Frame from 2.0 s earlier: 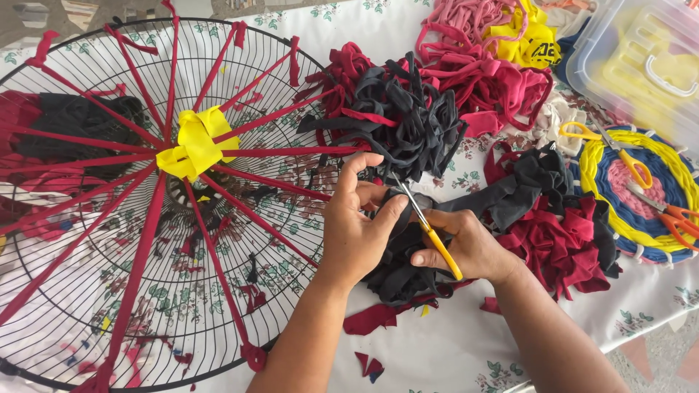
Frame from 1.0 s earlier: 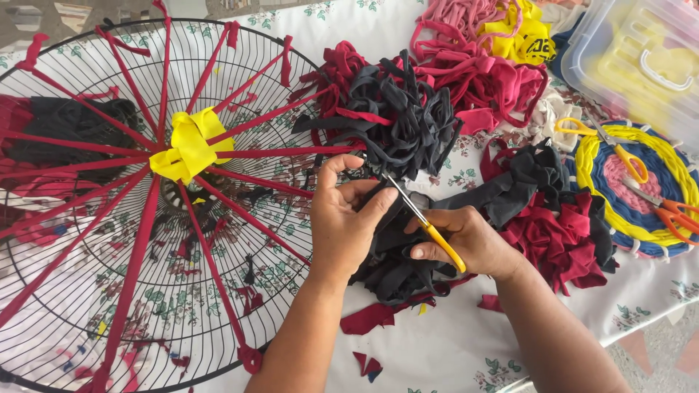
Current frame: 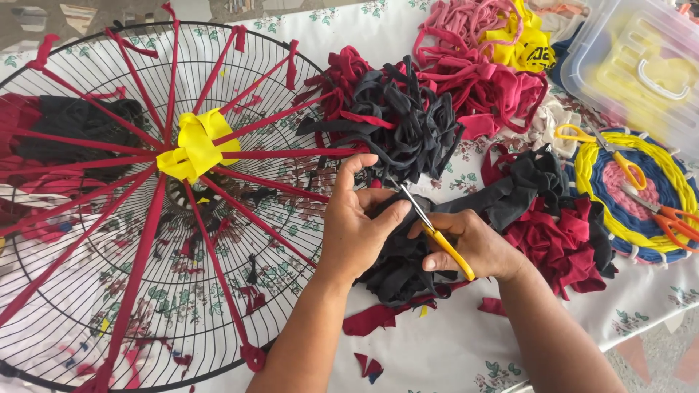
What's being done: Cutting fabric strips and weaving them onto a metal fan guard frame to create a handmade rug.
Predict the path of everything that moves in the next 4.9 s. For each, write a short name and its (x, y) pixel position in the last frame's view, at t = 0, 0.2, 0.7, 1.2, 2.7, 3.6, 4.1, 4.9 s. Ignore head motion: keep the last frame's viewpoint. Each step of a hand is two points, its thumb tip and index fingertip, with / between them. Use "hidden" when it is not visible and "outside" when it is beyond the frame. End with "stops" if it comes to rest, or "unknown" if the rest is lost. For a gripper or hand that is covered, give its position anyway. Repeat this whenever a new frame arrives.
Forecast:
yellow-handled scissors: (431, 229) (429, 229) (439, 229) (436, 230) (424, 226) (418, 226) (420, 226) (445, 199)
long black fabric strip: (406, 218) (405, 217) (402, 217) (408, 220) (384, 194) (370, 186) (367, 185) (380, 194)
left hand: (406, 208)/(375, 162) (406, 208)/(376, 162) (395, 205)/(364, 158) (403, 217)/(381, 166) (417, 200)/(403, 180) (401, 190)/(371, 161) (402, 196)/(373, 159) (414, 200)/(380, 163)
right hand: (425, 267)/(412, 239) (422, 268)/(410, 235) (437, 266)/(429, 245) (431, 268)/(421, 236) (402, 252)/(407, 235) (401, 255)/(405, 237) (403, 258)/(412, 241) (418, 218)/(414, 205)

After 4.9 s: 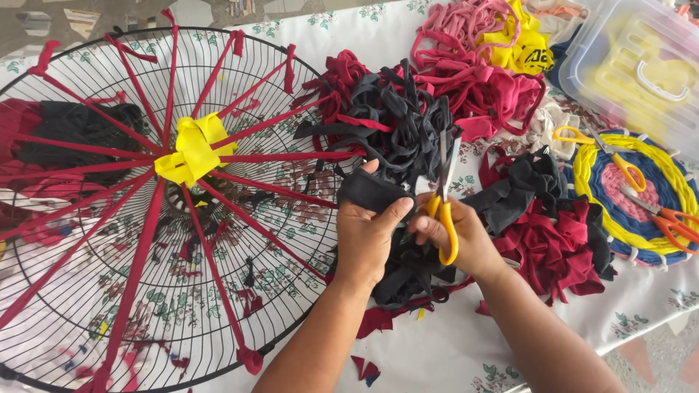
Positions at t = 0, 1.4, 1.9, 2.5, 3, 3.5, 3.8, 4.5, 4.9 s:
yellow-handled scissors: (443, 200) (427, 225) (460, 199) (463, 198) (426, 227) (418, 220) stops
long black fabric strip: (378, 195) (373, 193) (378, 194) (384, 201) (372, 196) (368, 193) (368, 192) (365, 192) (361, 193)
left hand: (412, 201)/(378, 164) (408, 204)/(371, 150) (412, 205)/(372, 150) (414, 213)/(379, 161) (402, 202)/(357, 155) (405, 203)/(370, 161) (406, 201)/(374, 164) (404, 200)/(375, 170) (398, 200)/(370, 167)
right hand: (416, 219)/(412, 206) (409, 257)/(414, 240) (422, 226)/(423, 197) (421, 225)/(427, 193) (401, 246)/(414, 210) (400, 240)/(415, 205) (400, 241)/(416, 202) (400, 242)/(416, 195) (401, 241)/(411, 198)

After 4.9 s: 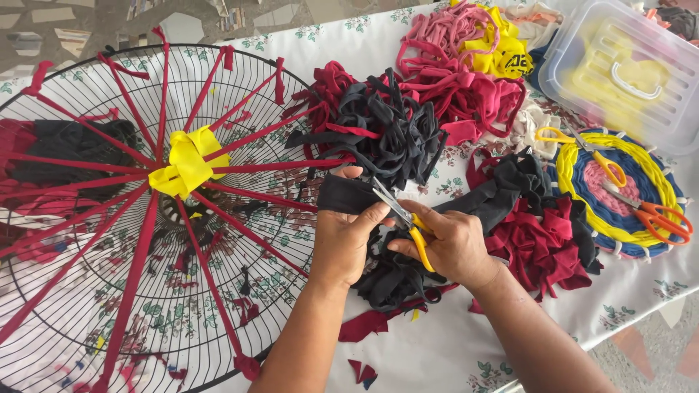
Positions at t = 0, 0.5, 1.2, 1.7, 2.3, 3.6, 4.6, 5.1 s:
yellow-handled scissors: (410, 224) (411, 221) (401, 220) (436, 202) (475, 180) (491, 185) (445, 186) (442, 180)
long black fabric strip: (353, 198) (353, 198) (351, 203) (363, 202) (386, 206) (425, 227) (419, 231) (403, 223)
left hand: (388, 203)/(360, 172) (390, 202)/(359, 172) (384, 197)/(358, 177) (395, 200)/(363, 175) (408, 205)/(393, 184) (395, 230)/(423, 217) (415, 220)/(410, 212) (396, 204)/(394, 199)
right hand: (393, 244)/(402, 202) (394, 242)/(403, 197) (388, 241)/(400, 199) (403, 221)/(407, 193) (431, 204)/(433, 179) (452, 219)/(447, 190) (444, 226)/(453, 160) (430, 206)/(423, 198)

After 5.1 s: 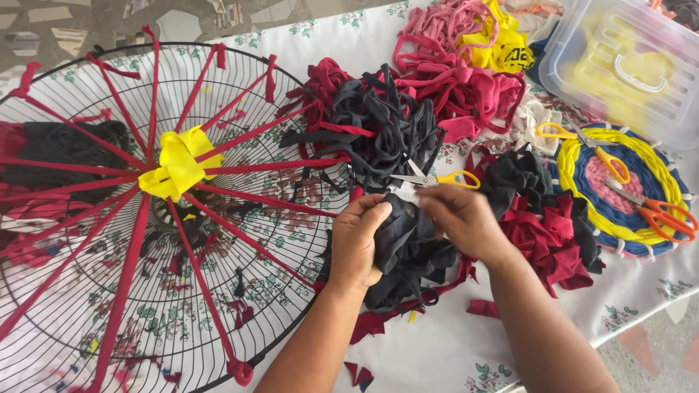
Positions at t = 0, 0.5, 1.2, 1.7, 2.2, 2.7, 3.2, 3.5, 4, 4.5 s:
long black fabric strip: (398, 223) (399, 222) (400, 207) (404, 213) (410, 211) (418, 215) (414, 222) (416, 224) (413, 220) (404, 219)
left hand: (391, 204)/(389, 198) (384, 203)/(383, 202) (389, 199)/(396, 200) (391, 202)/(400, 204) (408, 206)/(414, 203) (410, 213)/(419, 203) (411, 214)/(413, 211) (412, 220)/(412, 216) (399, 215)/(401, 212) (388, 203)/(388, 199)
right hand: (426, 205)/(419, 197) (422, 213)/(421, 205) (417, 209)/(421, 207) (415, 224)/(415, 213) (414, 212)/(419, 199) (419, 212)/(423, 211) (416, 223)/(415, 217) (419, 227)/(419, 218) (408, 225)/(415, 207) (418, 223)/(421, 206)

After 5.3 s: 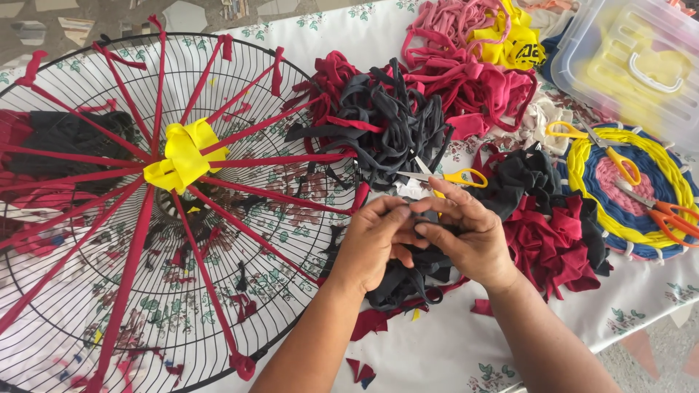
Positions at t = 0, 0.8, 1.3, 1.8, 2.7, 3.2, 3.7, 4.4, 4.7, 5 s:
left hand: (405, 208)/(406, 210) (404, 207)/(390, 212) (399, 206)/(388, 210) (398, 206)/(388, 211) (407, 208)/(410, 204) (421, 222)/(421, 215) (422, 220)/(423, 221) (414, 220)/(420, 215) (415, 227)/(416, 223) (404, 216)/(409, 218)
right hand: (417, 230)/(427, 177) (418, 219)/(417, 210) (405, 227)/(410, 208) (406, 227)/(408, 209) (421, 213)/(418, 208) (421, 219)/(429, 213) (428, 215)/(429, 210) (424, 223)/(420, 220) (421, 231)/(421, 225) (417, 238)/(421, 236)

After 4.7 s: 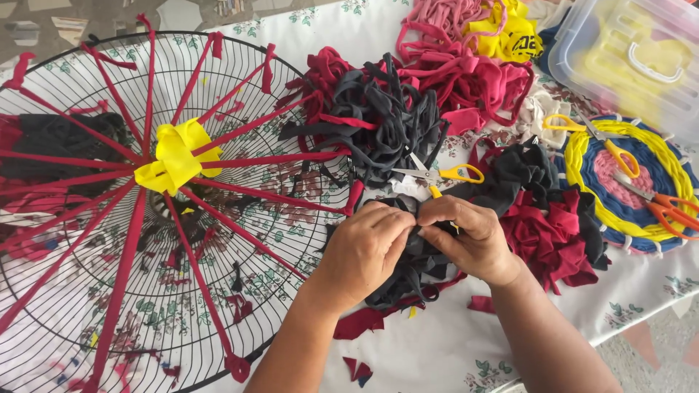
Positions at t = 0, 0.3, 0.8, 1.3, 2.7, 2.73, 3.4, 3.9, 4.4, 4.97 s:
long black fabric strip: (416, 227) (410, 225) (416, 218) (412, 220) (410, 213) (411, 213) (419, 218) (411, 212) (413, 220) (420, 217)
left hand: (413, 223)/(414, 220) (402, 213)/(407, 214) (409, 216)/(414, 217) (400, 212)/(403, 210) (405, 213)/(407, 207) (405, 213)/(408, 207) (414, 213)/(414, 209) (406, 208)/(410, 204) (409, 214)/(412, 208) (414, 212)/(420, 211)
right hand: (420, 228)/(419, 222) (415, 235)/(420, 232) (416, 222)/(424, 221) (410, 232)/(422, 220) (417, 220)/(420, 213) (415, 220)/(419, 213) (413, 217)/(422, 211) (411, 214)/(419, 208) (408, 221)/(415, 213) (426, 216)/(427, 210)

